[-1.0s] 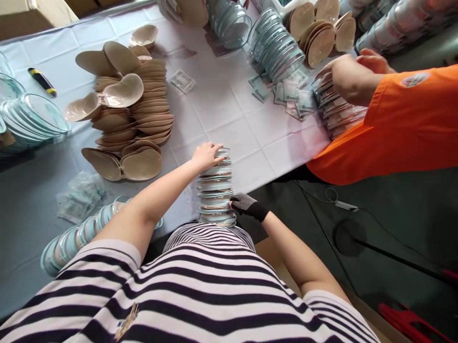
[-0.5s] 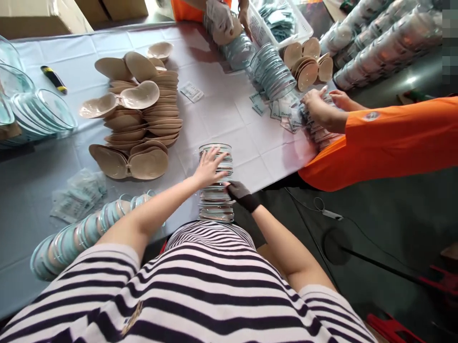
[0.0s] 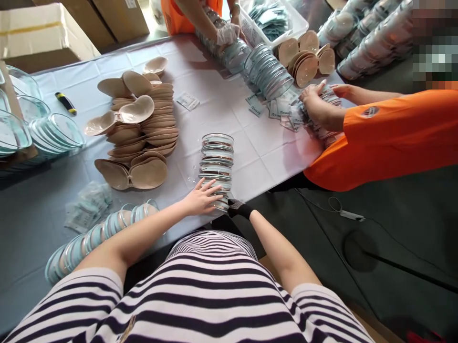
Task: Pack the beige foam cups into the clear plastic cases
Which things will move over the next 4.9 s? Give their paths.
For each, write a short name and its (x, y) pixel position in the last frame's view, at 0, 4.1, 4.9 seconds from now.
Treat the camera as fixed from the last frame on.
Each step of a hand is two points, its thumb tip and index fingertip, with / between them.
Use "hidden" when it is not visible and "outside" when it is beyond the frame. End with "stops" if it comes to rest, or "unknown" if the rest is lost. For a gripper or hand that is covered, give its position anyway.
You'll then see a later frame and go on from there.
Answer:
stack of filled clear plastic cases: (216, 171) (268, 158) (268, 158)
stack of filled clear plastic cases: (99, 236) (94, 243) (169, 218)
left hand: (215, 207)/(224, 197) (74, 244)/(86, 247) (155, 240)/(156, 243)
right hand: (223, 209)/(223, 208) (154, 220)/(161, 209) (204, 173)/(207, 175)

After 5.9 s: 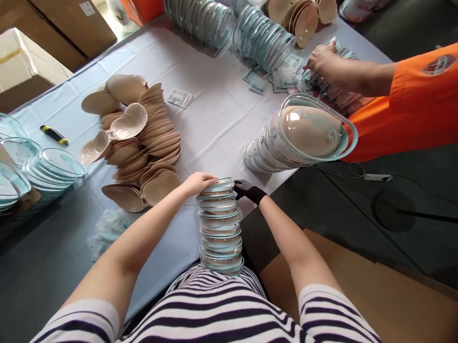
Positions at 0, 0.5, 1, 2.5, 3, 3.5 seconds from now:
stack of filled clear plastic cases: (220, 227) (220, 227) (221, 223) (223, 219) (223, 219) (220, 217)
left hand: (216, 180)/(218, 181) (218, 180)/(220, 182) (218, 183)/(219, 169) (232, 205)/(232, 181) stops
right hand: (230, 186)/(233, 189) (215, 187)/(216, 190) (229, 182)/(229, 184) (239, 217)/(237, 216) (230, 218)/(232, 226) (236, 212)/(235, 216)

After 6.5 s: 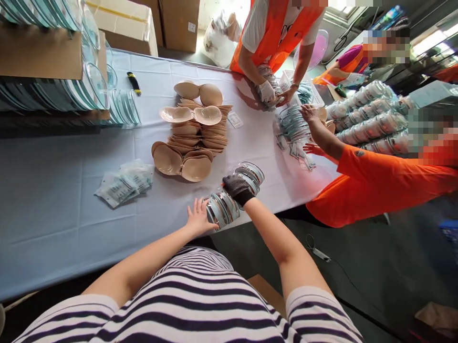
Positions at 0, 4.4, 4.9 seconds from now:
stack of filled clear plastic cases: (235, 194) (263, 185) (263, 185)

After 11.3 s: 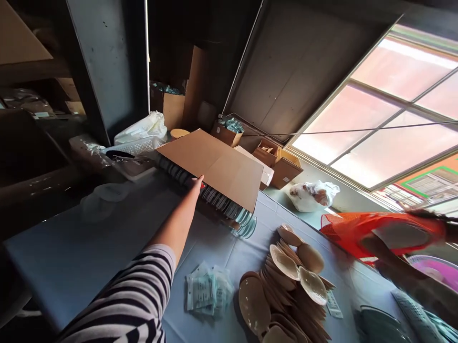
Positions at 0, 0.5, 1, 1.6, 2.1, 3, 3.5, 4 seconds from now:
flat brown cardboard sheet: (213, 165) (230, 176) (194, 181) outside outside outside (0, 124) (45, 135)
left hand: (204, 176)/(202, 180) (213, 171)/(213, 172) unknown

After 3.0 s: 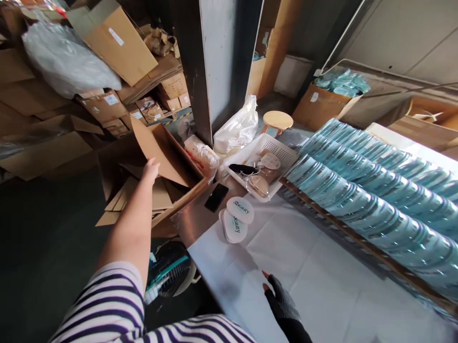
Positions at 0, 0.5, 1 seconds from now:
flat brown cardboard sheet: (161, 154) (163, 153) (185, 157)
left hand: (163, 168)/(156, 159) (176, 169)/(172, 160) (187, 170)/(188, 166)
right hand: (265, 285)/(262, 272) (271, 298)/(267, 287) (274, 305)/(269, 294)

